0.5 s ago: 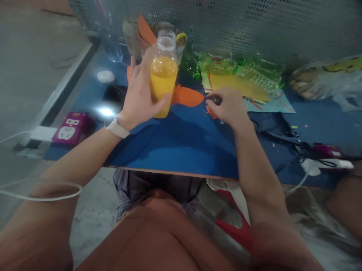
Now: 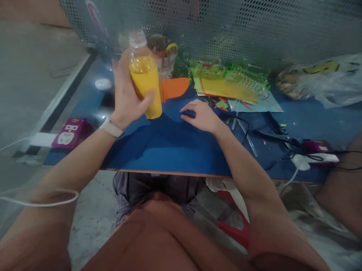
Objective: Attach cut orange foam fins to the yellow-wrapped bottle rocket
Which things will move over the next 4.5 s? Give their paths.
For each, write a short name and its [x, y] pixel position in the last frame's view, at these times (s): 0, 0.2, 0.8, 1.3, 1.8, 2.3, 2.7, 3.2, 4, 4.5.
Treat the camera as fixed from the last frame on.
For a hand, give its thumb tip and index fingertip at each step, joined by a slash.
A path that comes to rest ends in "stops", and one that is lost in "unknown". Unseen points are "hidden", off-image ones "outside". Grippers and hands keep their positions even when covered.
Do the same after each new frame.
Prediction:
yellow-wrapped plastic bottle rocket with orange foam fins: [145, 78] [152, 82] [157, 87] [158, 88] [159, 88] [160, 89] [159, 90] [161, 91] [162, 92] [164, 92]
left hand: [156, 97]/[133, 51] [159, 97]/[141, 57] unknown
right hand: [182, 117]/[179, 114] [177, 124]/[175, 105] [173, 114]/[177, 108] [172, 112]/[177, 110] [172, 112]/[176, 109] [172, 112]/[176, 110] [173, 111]/[176, 110] [170, 112]/[175, 110] [170, 114]/[175, 113] [169, 115]/[174, 111]

